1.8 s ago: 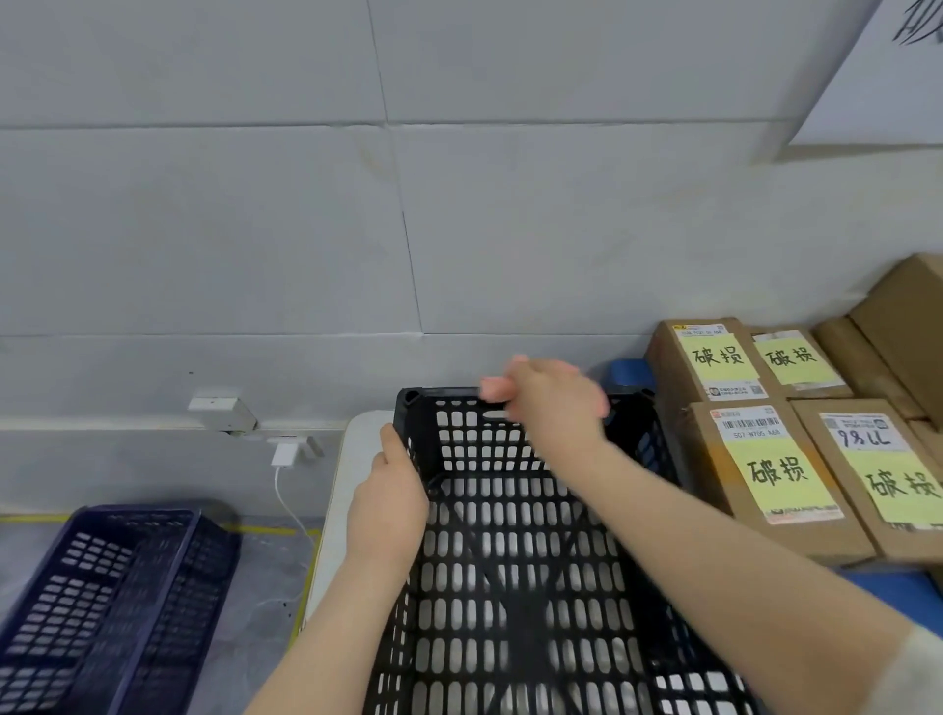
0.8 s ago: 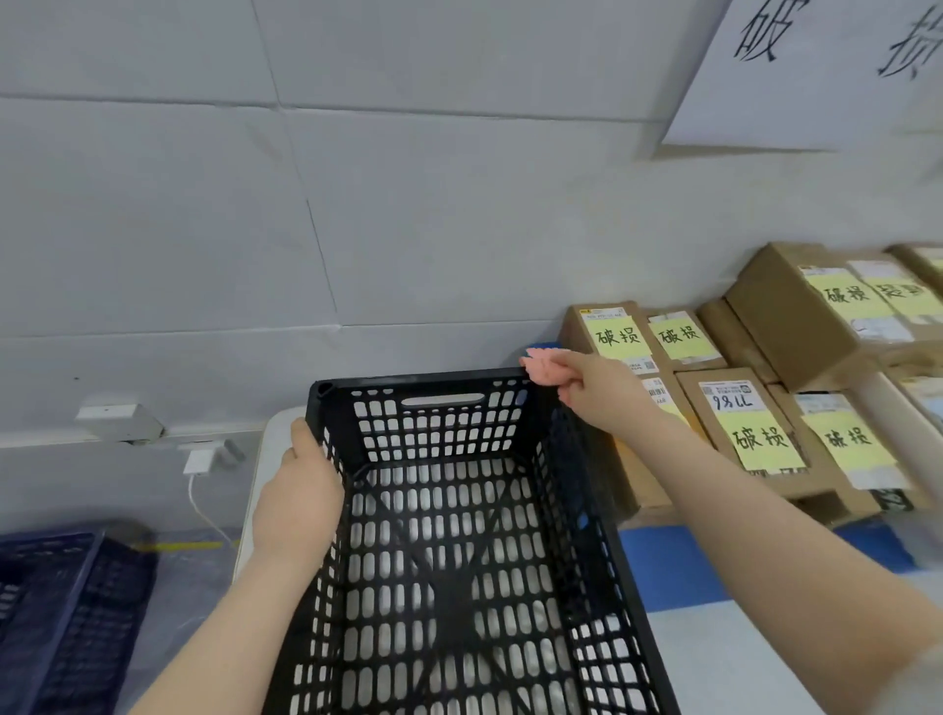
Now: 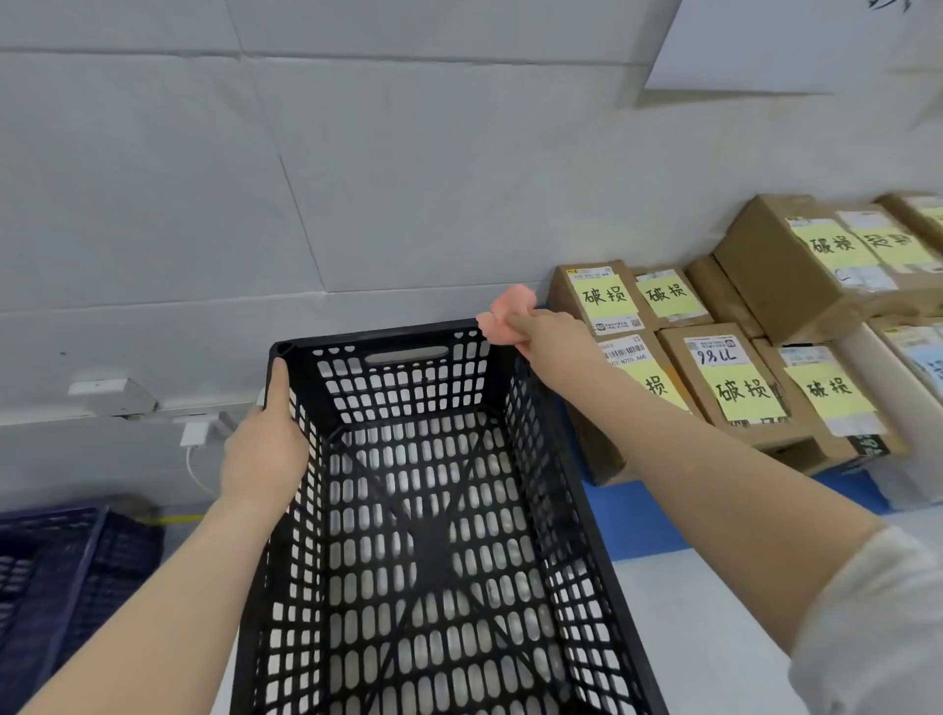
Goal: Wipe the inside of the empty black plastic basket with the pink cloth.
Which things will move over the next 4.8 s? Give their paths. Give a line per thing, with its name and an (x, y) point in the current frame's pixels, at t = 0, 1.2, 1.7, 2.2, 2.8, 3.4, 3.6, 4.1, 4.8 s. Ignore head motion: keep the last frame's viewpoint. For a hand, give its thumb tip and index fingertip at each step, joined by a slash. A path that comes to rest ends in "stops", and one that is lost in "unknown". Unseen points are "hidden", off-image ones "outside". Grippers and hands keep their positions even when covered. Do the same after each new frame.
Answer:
black plastic basket: (430, 528) (438, 550) (437, 556) (440, 554) (438, 546) (435, 521) (414, 467) (406, 473) (406, 462)
pink cloth: (507, 315) (520, 349) (618, 635) (531, 387) (568, 500) (632, 655) (585, 552) (595, 586) (481, 623)
left hand: (277, 428)/(272, 355) (285, 489)/(289, 407) (289, 491)/(288, 407) (285, 489)/(288, 408) (288, 484)/(288, 403) (287, 449)/(288, 380) (298, 417)/(261, 366) (270, 568)/(273, 491) (263, 577)/(267, 495)
right hand: (535, 343)/(517, 328) (538, 367)/(514, 357) outside/(634, 692) (555, 414)/(525, 385) (609, 535)/(570, 510) (672, 705)/(623, 681) (617, 588)/(584, 575) (630, 628)/(594, 594) (490, 688)/(447, 632)

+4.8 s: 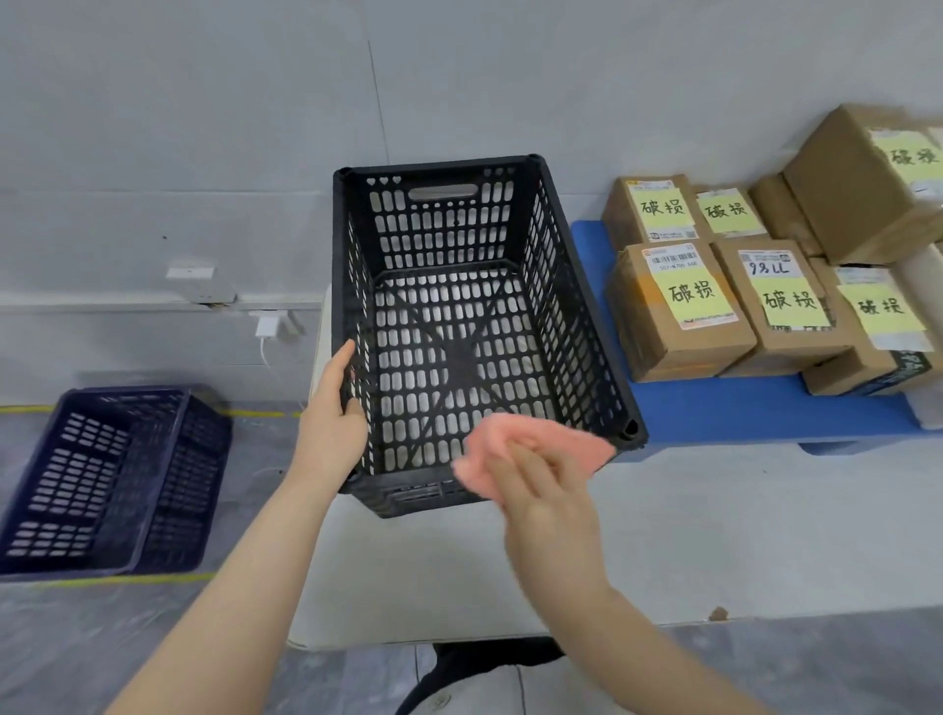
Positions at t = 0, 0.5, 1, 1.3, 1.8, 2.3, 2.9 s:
pink cloth: (528, 450) (465, 457) (554, 441) (390, 467) (598, 436) (380, 509) (321, 428)
left hand: (349, 404)/(353, 340) (352, 405)/(352, 340) (357, 390)/(358, 335) (344, 376)/(357, 338) (345, 373)/(354, 335) (309, 357)/(355, 341) (309, 421)/(348, 420)
right hand: (532, 495)/(499, 454) (477, 502)/(445, 477) (541, 497)/(514, 446) (365, 527)/(343, 478) (609, 486)/(585, 444) (373, 456)/(344, 457) (352, 458)/(316, 466)

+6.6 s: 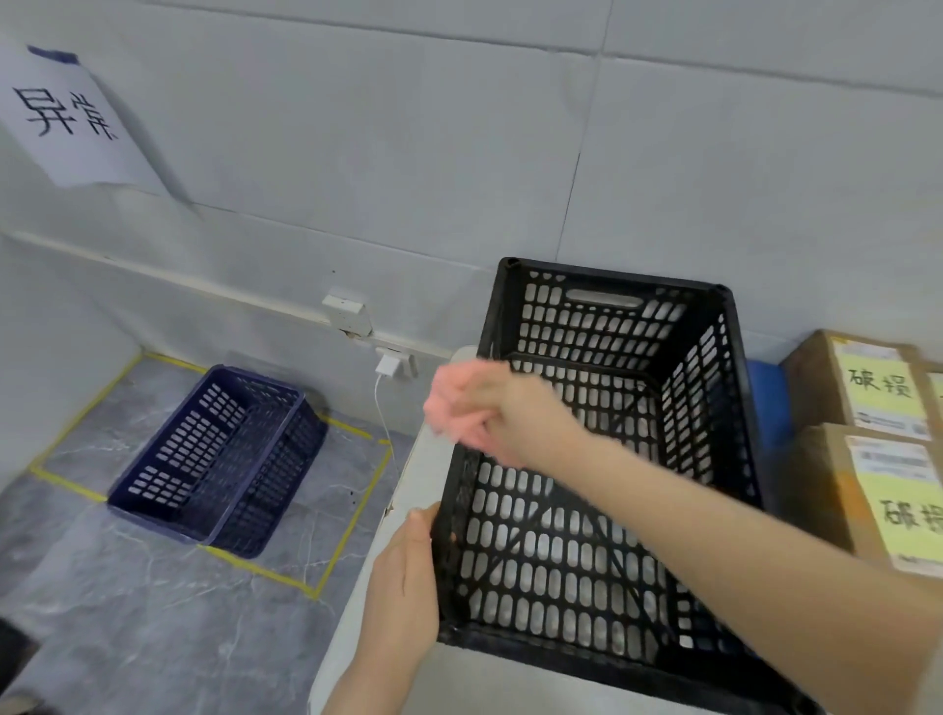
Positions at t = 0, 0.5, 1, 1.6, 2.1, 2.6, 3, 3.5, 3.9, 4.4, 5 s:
black plastic basket: (597, 479) (608, 473) (608, 478) (598, 477) (594, 532) (591, 513) (598, 478) (588, 462) (590, 474) (588, 464) (590, 472)
pink cloth: (463, 404) (445, 558) (518, 622) (607, 586) (640, 460) (555, 372) (522, 315) (525, 396) (529, 397) (534, 399) (568, 349)
left hand: (410, 506)/(466, 495) (412, 505)/(453, 530) (430, 542)/(463, 518) (475, 460)/(460, 394) (460, 522)/(463, 452) (495, 363)/(477, 308) (493, 358)/(495, 308) (491, 362)/(486, 299) stops
right hand: (466, 415)/(451, 416) (473, 584)/(439, 592) (503, 607)/(469, 625) (601, 557)/(577, 553) (652, 418)/(618, 410) (560, 329)/(558, 330) (481, 338)/(480, 314) (517, 438)/(500, 396) unknown

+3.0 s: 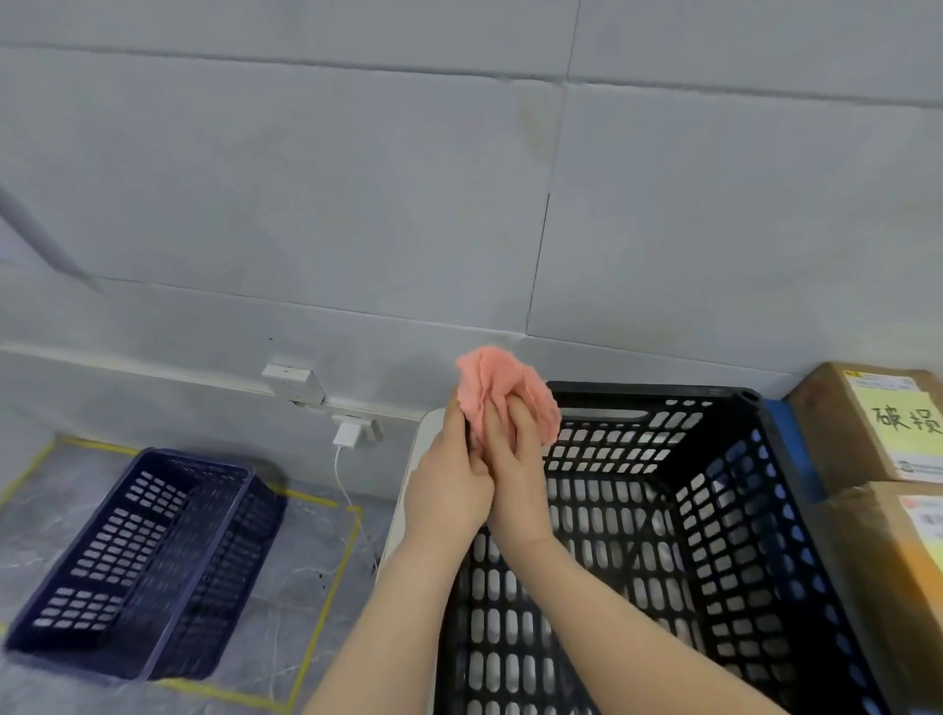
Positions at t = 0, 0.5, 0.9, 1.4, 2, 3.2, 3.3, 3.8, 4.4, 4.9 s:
black plastic basket: (626, 597) (611, 576) (617, 594) (610, 577) (614, 588) (624, 599) (623, 600) (616, 588) stops
pink cloth: (504, 392) (511, 465) (515, 467) (522, 469) (558, 416) (630, 391) (610, 422) (597, 463) (638, 453) (707, 364)
right hand: (457, 427)/(452, 396) (507, 518)/(482, 468) unknown

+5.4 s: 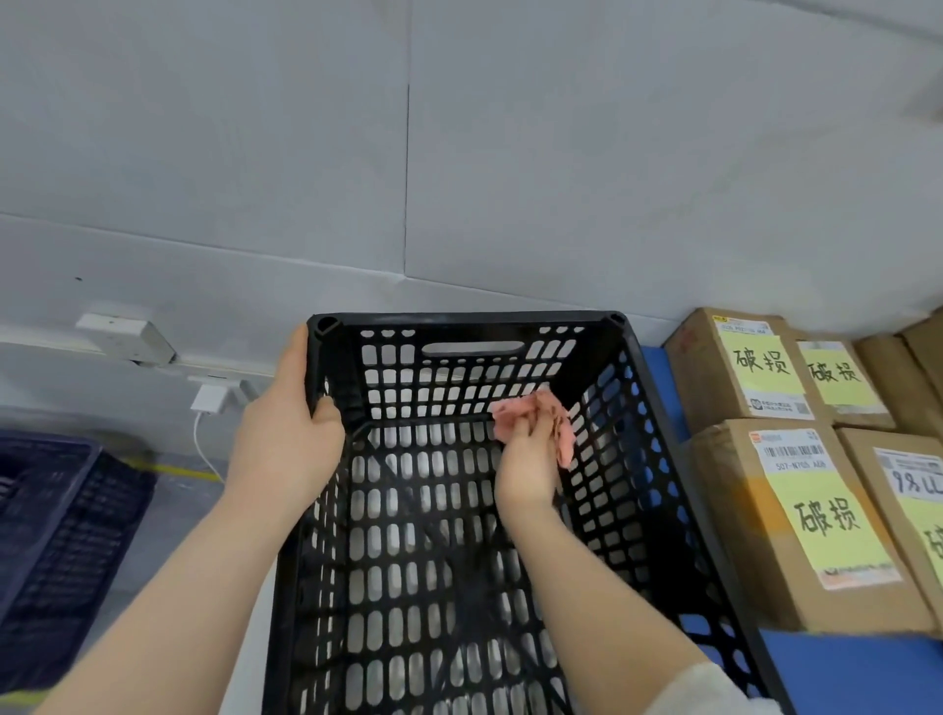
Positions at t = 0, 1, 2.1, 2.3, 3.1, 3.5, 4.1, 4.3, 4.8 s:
pink cloth: (533, 419) (525, 418) (370, 433) (376, 405) (394, 417) (413, 330) (424, 383) (462, 314) (459, 415)
right hand: (515, 421)/(508, 401) (520, 424)/(517, 405) (359, 453)/(350, 425) (390, 408)/(383, 381) (378, 441)/(359, 426) (425, 381)/(393, 327) (429, 412)/(415, 364) (456, 357)/(441, 310) (478, 463)/(444, 424)

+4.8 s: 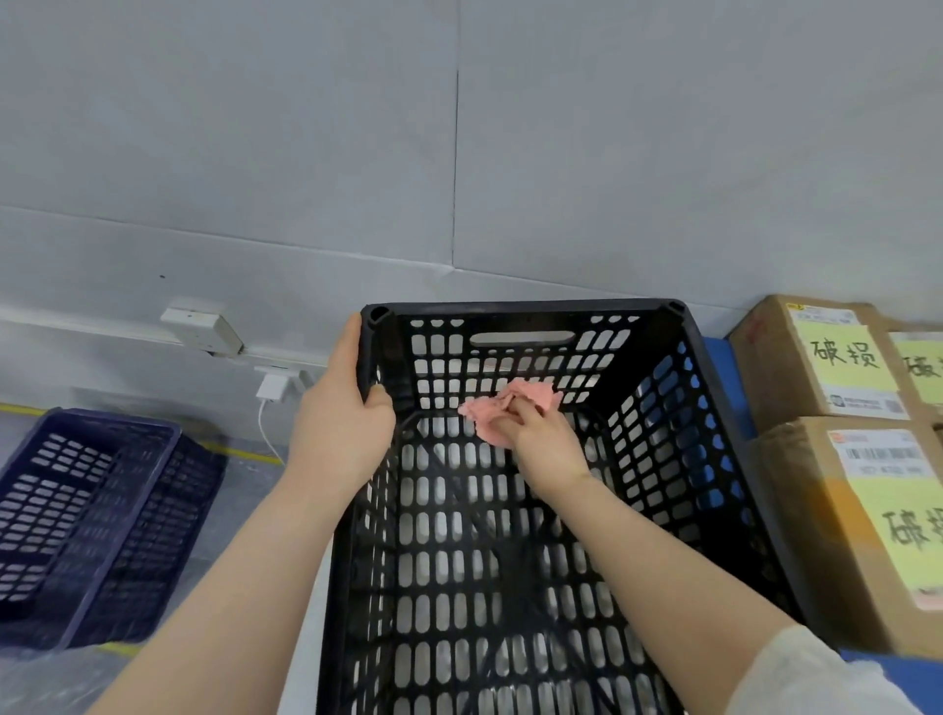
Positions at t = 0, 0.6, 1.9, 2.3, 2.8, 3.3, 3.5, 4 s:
black plastic basket: (533, 531) (535, 529) (533, 531) (531, 553) (534, 598) (520, 572) (513, 561) (525, 580)
pink cloth: (507, 407) (562, 349) (581, 407) (567, 421) (627, 329) (622, 394) (610, 414) (627, 399)
left hand: (374, 383)/(365, 300) (377, 384)/(368, 298) (376, 382)/(373, 299) (373, 387)/(372, 307) (373, 475)/(353, 345) stops
right hand: (525, 456)/(491, 415) (564, 385)/(546, 349) (562, 450)/(569, 397) (569, 441)/(549, 412) (670, 350)/(642, 340) (583, 449)/(587, 415) (571, 447)/(575, 422) (622, 458)/(620, 456)

